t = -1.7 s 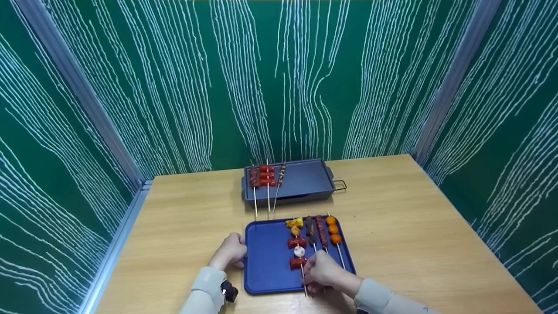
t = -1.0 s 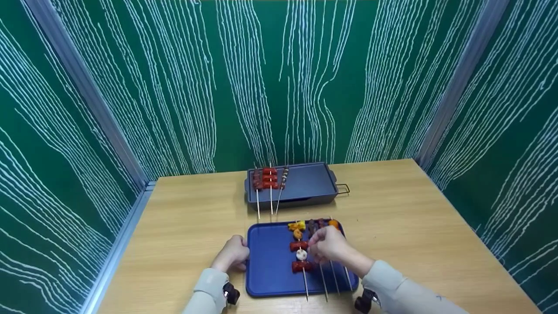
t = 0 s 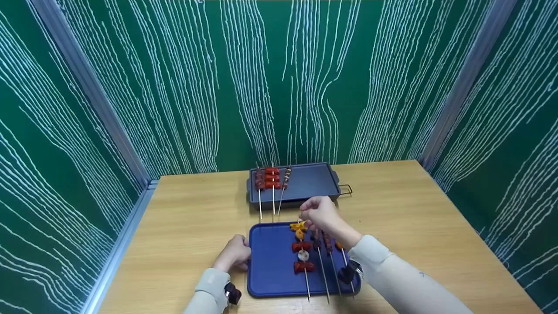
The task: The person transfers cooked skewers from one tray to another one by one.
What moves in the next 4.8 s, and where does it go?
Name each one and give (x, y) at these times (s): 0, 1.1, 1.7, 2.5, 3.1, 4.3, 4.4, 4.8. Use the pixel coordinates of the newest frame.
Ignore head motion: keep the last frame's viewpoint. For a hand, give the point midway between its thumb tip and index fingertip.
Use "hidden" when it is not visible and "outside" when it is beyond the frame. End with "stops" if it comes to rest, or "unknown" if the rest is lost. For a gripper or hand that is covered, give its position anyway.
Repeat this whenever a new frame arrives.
right hand: (312, 213) (304, 192) (303, 193) (294, 201) (293, 202) (299, 204) stops

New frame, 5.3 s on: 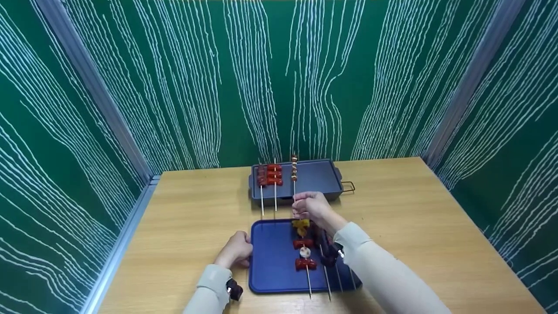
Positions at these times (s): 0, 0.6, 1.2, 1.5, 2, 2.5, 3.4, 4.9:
thin skewer with small mixed pieces: (295, 179) (294, 186) (291, 200) (290, 212) (288, 229) (287, 241) (289, 247) (287, 249)
right hand: (304, 202) (305, 210) (304, 229) (305, 240) (303, 258) (302, 271) (301, 275) (302, 276)

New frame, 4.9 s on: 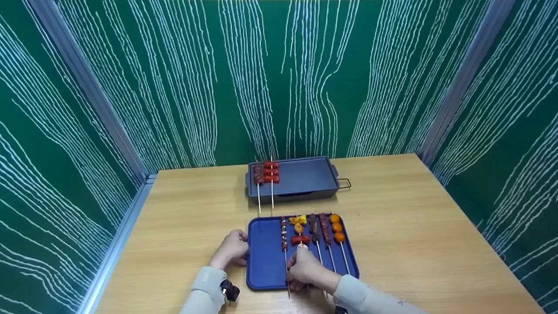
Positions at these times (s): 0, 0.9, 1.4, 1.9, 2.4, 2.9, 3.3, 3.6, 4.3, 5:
right hand: (299, 273) (299, 230) (292, 205) (289, 198) (285, 196) stops

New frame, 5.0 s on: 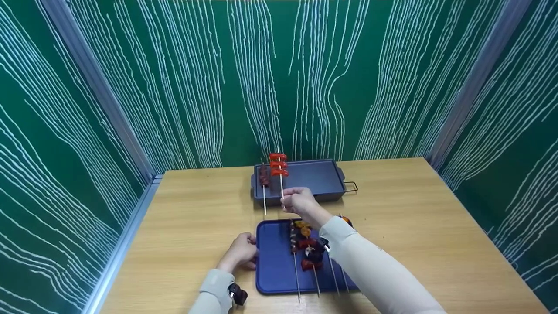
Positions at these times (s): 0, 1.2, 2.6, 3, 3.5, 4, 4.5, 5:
skewer with three red sausages: (281, 174) (285, 180) (285, 213) (285, 222) (285, 238) (283, 248) stops
right hand: (292, 196) (298, 207) (301, 244) (301, 255) (300, 270) (299, 278) stops

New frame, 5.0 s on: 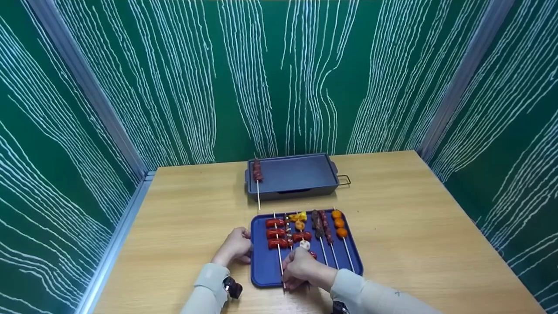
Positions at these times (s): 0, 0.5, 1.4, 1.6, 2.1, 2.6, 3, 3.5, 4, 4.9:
left hand: (263, 242) (262, 242) (261, 238) (261, 228) (266, 207) (268, 194) (269, 194) (272, 198) stops
right hand: (295, 274) (294, 275) (315, 237) (324, 230) (348, 224) (366, 231) (371, 238) (367, 241) stops

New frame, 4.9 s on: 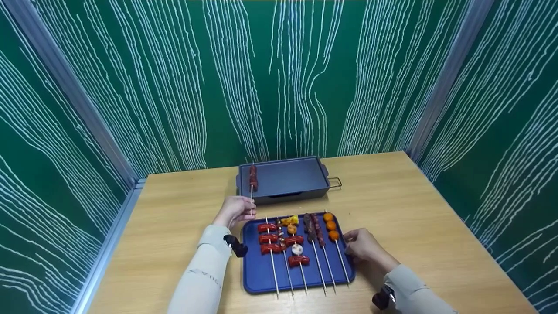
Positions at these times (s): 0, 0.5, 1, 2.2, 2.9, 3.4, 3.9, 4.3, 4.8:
skewer with dark red meat chunks: (253, 184) (253, 181) (251, 184) (251, 201) (251, 219) (248, 232) (248, 242) (252, 247) (251, 247)
left hand: (266, 203) (267, 202) (265, 207) (265, 227) (263, 247) (261, 260) (263, 271) (266, 274) (268, 276)

